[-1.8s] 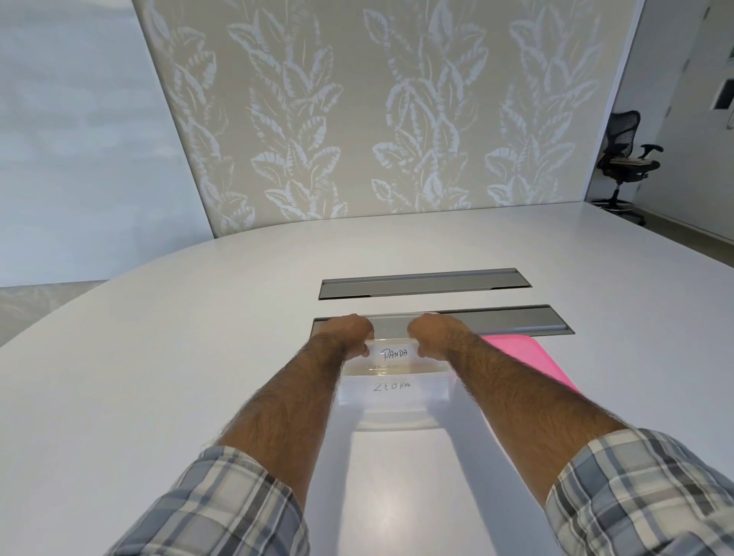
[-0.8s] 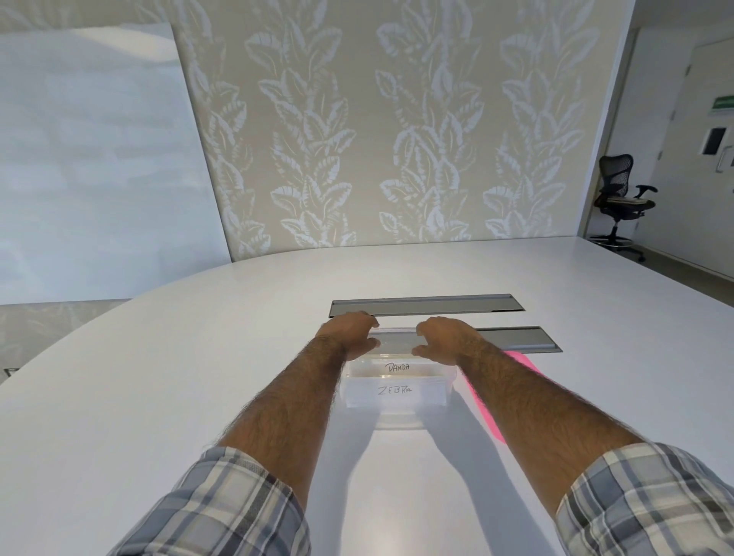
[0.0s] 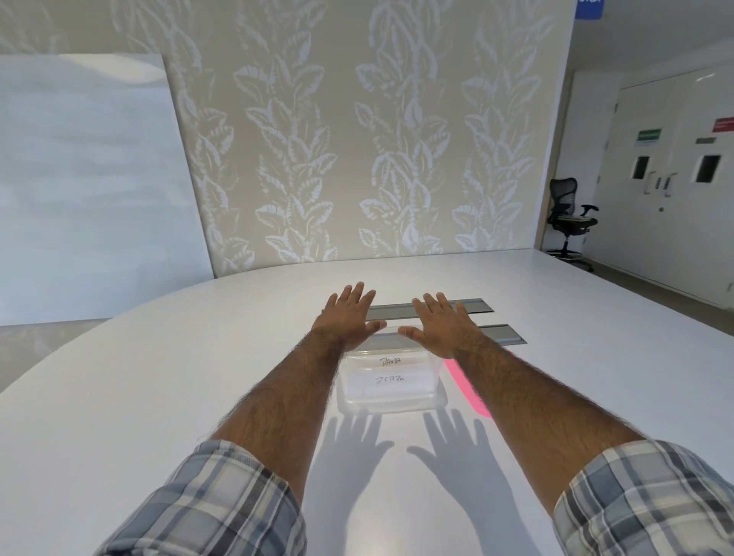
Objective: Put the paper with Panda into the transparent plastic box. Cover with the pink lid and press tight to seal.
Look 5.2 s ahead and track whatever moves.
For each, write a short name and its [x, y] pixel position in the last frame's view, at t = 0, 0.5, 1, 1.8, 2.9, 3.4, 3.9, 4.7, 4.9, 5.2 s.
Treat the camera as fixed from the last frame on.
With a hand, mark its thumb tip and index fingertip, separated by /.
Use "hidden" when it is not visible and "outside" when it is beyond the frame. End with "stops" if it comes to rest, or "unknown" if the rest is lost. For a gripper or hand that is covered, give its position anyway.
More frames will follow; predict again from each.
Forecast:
pink plastic lid: [473, 387] [473, 387] [473, 387] [477, 383] [470, 340] [411, 308] [373, 292] [372, 303] [377, 313] [379, 332]
left hand: [382, 320]/[370, 288] [458, 340]/[450, 308] [500, 365]/[485, 349] [486, 372]/[460, 368] [459, 330]/[453, 315] [397, 311]/[374, 304] [335, 312]/[329, 317] [318, 311]/[307, 299] [324, 314]/[317, 301] [327, 331]/[326, 321]
right hand: [401, 327]/[416, 297] [478, 333]/[493, 300] [511, 349]/[521, 323] [501, 368]/[514, 366] [522, 334]/[513, 329] unknown

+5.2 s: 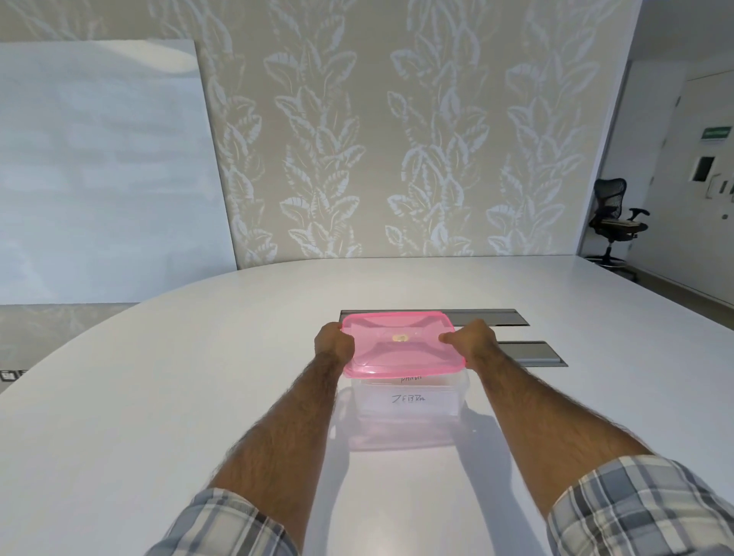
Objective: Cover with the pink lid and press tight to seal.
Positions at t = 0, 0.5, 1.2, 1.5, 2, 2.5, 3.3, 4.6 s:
pink plastic lid: [400, 343] [409, 357] [408, 364] stops
left hand: [342, 341]/[342, 329] [352, 354]/[351, 355] [358, 342]/[357, 351] [361, 337]/[360, 352] [360, 333]/[359, 346] [360, 330]/[359, 346] [354, 337]/[353, 339] [394, 352]/[375, 333]
right hand: [437, 340]/[460, 340] [443, 358]/[464, 356] [444, 339]/[456, 347] [446, 336]/[456, 344] [451, 337]/[456, 343] [451, 333]/[455, 342] [446, 327]/[452, 336] [450, 334]/[449, 341]

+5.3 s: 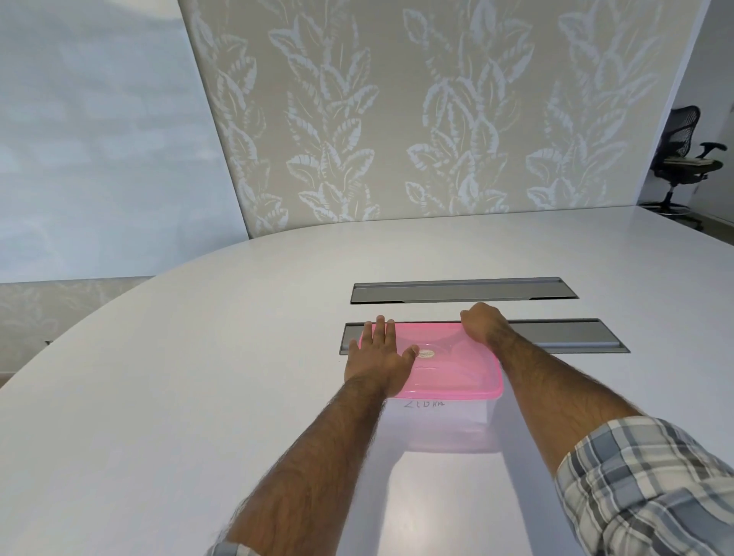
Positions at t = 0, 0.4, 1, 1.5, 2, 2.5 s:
right hand: [469, 316]/[471, 325] [468, 308]/[476, 321] [496, 339]/[508, 367] [475, 341]/[485, 337] [423, 344]/[442, 323] [428, 341]/[452, 320]

